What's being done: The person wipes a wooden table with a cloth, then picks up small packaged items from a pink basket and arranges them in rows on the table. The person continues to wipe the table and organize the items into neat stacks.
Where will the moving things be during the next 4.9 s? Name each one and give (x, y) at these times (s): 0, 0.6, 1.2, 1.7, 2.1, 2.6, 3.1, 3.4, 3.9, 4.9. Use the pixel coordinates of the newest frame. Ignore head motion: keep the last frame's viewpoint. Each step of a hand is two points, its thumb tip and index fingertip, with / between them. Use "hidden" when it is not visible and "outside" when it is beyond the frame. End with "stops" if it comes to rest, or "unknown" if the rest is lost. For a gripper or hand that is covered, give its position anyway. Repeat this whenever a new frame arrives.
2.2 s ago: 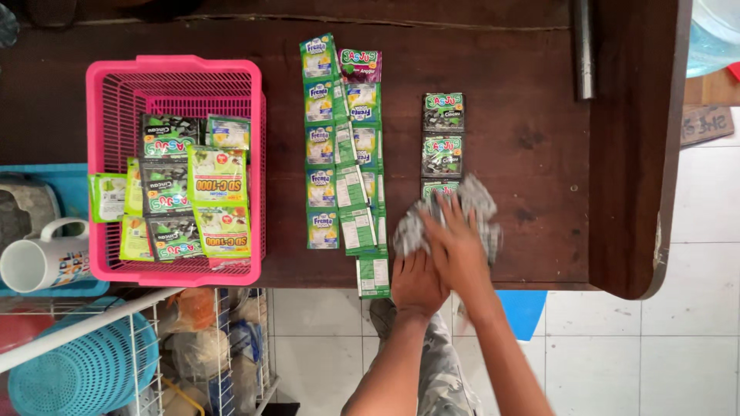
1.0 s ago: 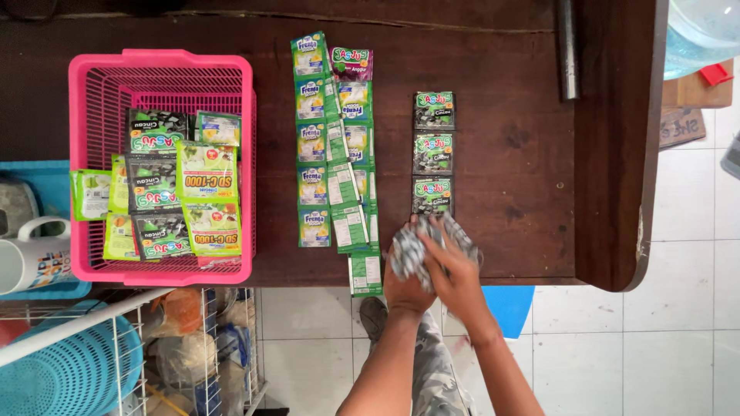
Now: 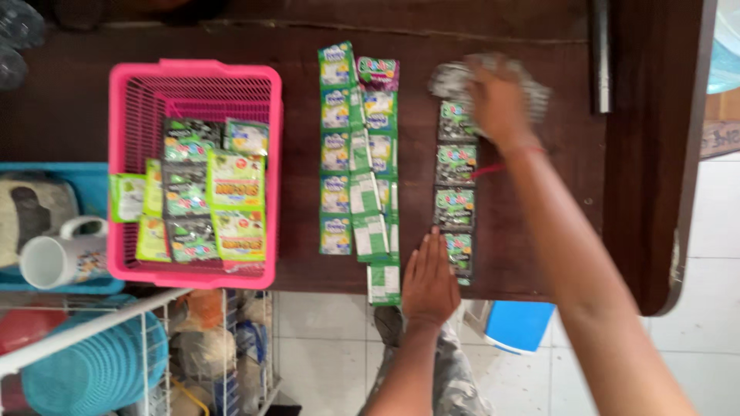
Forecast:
checkered cloth: (490, 90) (567, 138) stops
black sachet strip: (456, 188) (456, 188) (462, 211) (437, 247) (385, 270) (260, 241) (108, 180) (140, 191) (114, 178) (127, 208)
green Frenta sachet strip: (338, 150) (338, 150) (338, 150) (338, 150) (338, 150) (338, 150) (338, 150) (340, 150) (332, 196) (439, 410)
left hand: (449, 271)/(439, 236) (454, 278)/(442, 247) (444, 282)/(445, 254) (414, 253)/(421, 248) (372, 238)/(376, 225) (234, 240)/(242, 219) (58, 193)/(68, 177) (93, 196)/(90, 178) (111, 218)/(85, 186) outside
right hand: (470, 86)/(468, 60) (456, 262)/(491, 238) (462, 250)/(481, 243) (439, 290)/(443, 270) (409, 316)/(409, 296) (344, 239)/(343, 224) (348, 239)/(352, 223) (339, 225)/(372, 206) (369, 265)/(372, 243) outside/(599, 391)

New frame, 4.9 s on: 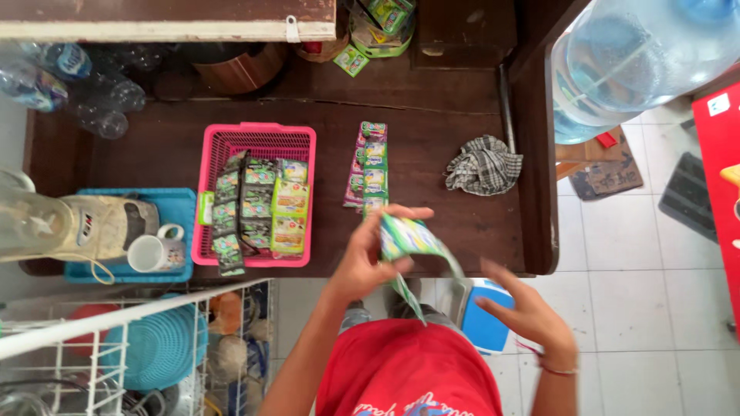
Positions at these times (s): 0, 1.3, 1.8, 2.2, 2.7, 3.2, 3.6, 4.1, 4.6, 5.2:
checkered cloth: (483, 166) (483, 166) (483, 166) (483, 166) (474, 159) (456, 217) (421, 205) (431, 122) (457, 224) (428, 126)
green Frenta sachet strip: (410, 243) (473, 254) (457, 265) (434, 202) (417, 184) (424, 174) stops
left hand: (409, 264)/(410, 214) (472, 242)/(464, 238) (456, 304)/(449, 288) (422, 258)/(413, 252) (417, 249)/(404, 233) (421, 233)/(410, 209) (424, 243)/(412, 227) (422, 233)/(415, 210) stops
right hand: (476, 300)/(484, 262) (461, 292)/(458, 275) (463, 236)/(466, 217) (446, 162)/(451, 147) (458, 166)/(469, 139) (462, 233)/(461, 214) (419, 217)/(412, 197) (424, 129)/(423, 112) (463, 227)/(463, 212) (421, 137)/(418, 120)

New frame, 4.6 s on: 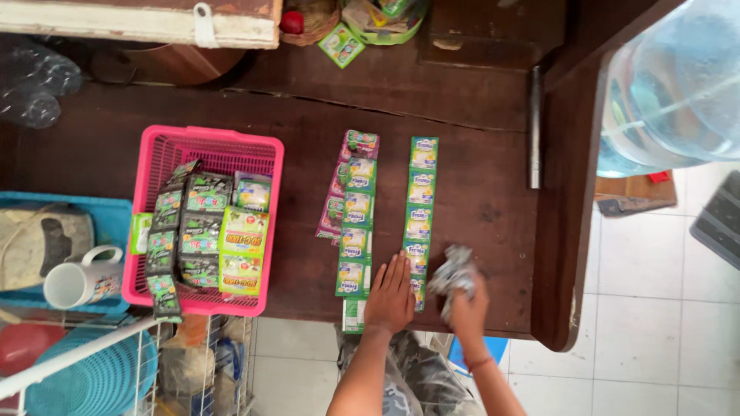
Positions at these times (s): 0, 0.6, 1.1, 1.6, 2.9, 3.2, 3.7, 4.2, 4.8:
checkered cloth: (453, 275) (436, 147) (457, 241) (429, 186) (489, 258) (489, 258) (489, 258) (466, 267) (421, 211)
green Frenta sachet strip: (419, 223) (419, 223) (419, 223) (419, 223) (419, 223) (421, 232) (409, 236) (414, 236) (420, 222)
left hand: (411, 290)/(405, 259) (409, 288)/(404, 257) (411, 288)/(407, 258) (414, 288)/(410, 257) (415, 287)/(406, 257) (416, 290)/(404, 258) (423, 303)/(412, 289) (415, 308)/(400, 284) (410, 302)/(408, 280)
right hand: (459, 287)/(462, 268) (424, 164)/(422, 143) (461, 255)/(464, 236) (423, 205)/(415, 183) (399, 206)/(427, 197) (407, 208)/(429, 200) (429, 212)/(434, 201) (455, 281)/(464, 257) (418, 231)/(413, 199)

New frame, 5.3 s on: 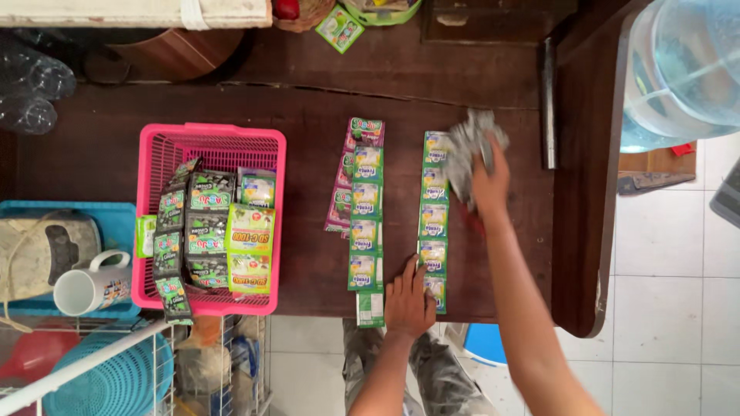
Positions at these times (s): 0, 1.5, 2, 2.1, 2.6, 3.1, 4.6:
checkered cloth: (474, 153) (429, 225) (433, 173) (428, 214) (433, 227) (426, 269) (435, 256)
left hand: (427, 296)/(422, 267) (431, 294)/(421, 261) (427, 289)/(419, 253) (430, 289)/(422, 255) (426, 282)/(423, 263) (422, 299)/(418, 262) (432, 291)/(427, 262)
right hand: (478, 156)/(486, 136) (435, 244)/(422, 211) (427, 192)/(414, 163) (430, 228)/(417, 199) (437, 246)/(429, 220) (427, 298)/(426, 269) (432, 277)/(425, 243)

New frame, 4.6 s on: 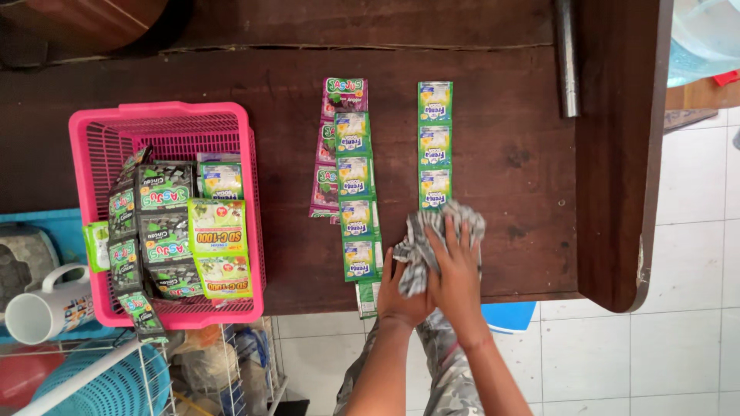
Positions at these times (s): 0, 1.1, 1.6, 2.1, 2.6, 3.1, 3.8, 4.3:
checkered cloth: (439, 240) (429, 234) (431, 190) (431, 148) (468, 100) (520, 158) stops
green Frenta sachet strip: (435, 187) (435, 187) (435, 187) (435, 187) (435, 187) (435, 187) (428, 215) outside
left hand: (439, 280)/(431, 247) (432, 276)/(427, 240) (426, 272)/(418, 236) (438, 270)/(411, 240) (433, 258)/(432, 224) (445, 261)/(437, 231) (355, 401)/(345, 369) outside
right hand: (438, 266)/(428, 228) (436, 262)/(424, 226) (433, 207)/(421, 173) (429, 168)/(420, 131) (457, 118)/(458, 78) (463, 240)/(476, 216) (419, 225)/(431, 212) outside/(399, 409)

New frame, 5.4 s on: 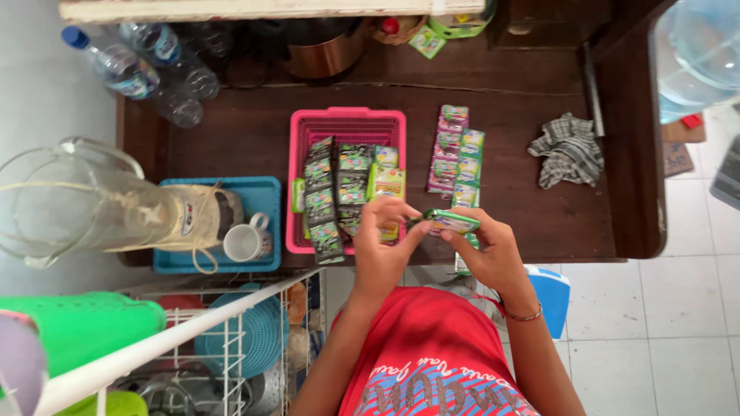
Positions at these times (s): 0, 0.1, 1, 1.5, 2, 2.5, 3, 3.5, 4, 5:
green Frenta sachet strip: (449, 221) (442, 222) (363, 183) (354, 183) (352, 192) stops
green Frenta sachet strip: (467, 194) (467, 194) (467, 194) (468, 191) (478, 204) (497, 202) (499, 200) (516, 166) (508, 176) (508, 174)
left hand: (425, 221)/(400, 198) (415, 240)/(389, 202) (362, 185)/(341, 167) (377, 202)/(360, 184) (452, 271)/(432, 265) (474, 266)/(465, 265) (491, 258)/(480, 257) (499, 207)/(492, 195) (500, 232)/(498, 208) (505, 228)/(500, 199)
right hand: (445, 236)/(448, 212) (441, 236)/(442, 212) (407, 226)/(407, 205) (454, 220)/(481, 215) (490, 224)/(493, 225) (521, 238)/(518, 230) (529, 231)/(525, 224) (548, 173)/(542, 166) (523, 226)/(520, 219) (559, 164)/(565, 144)

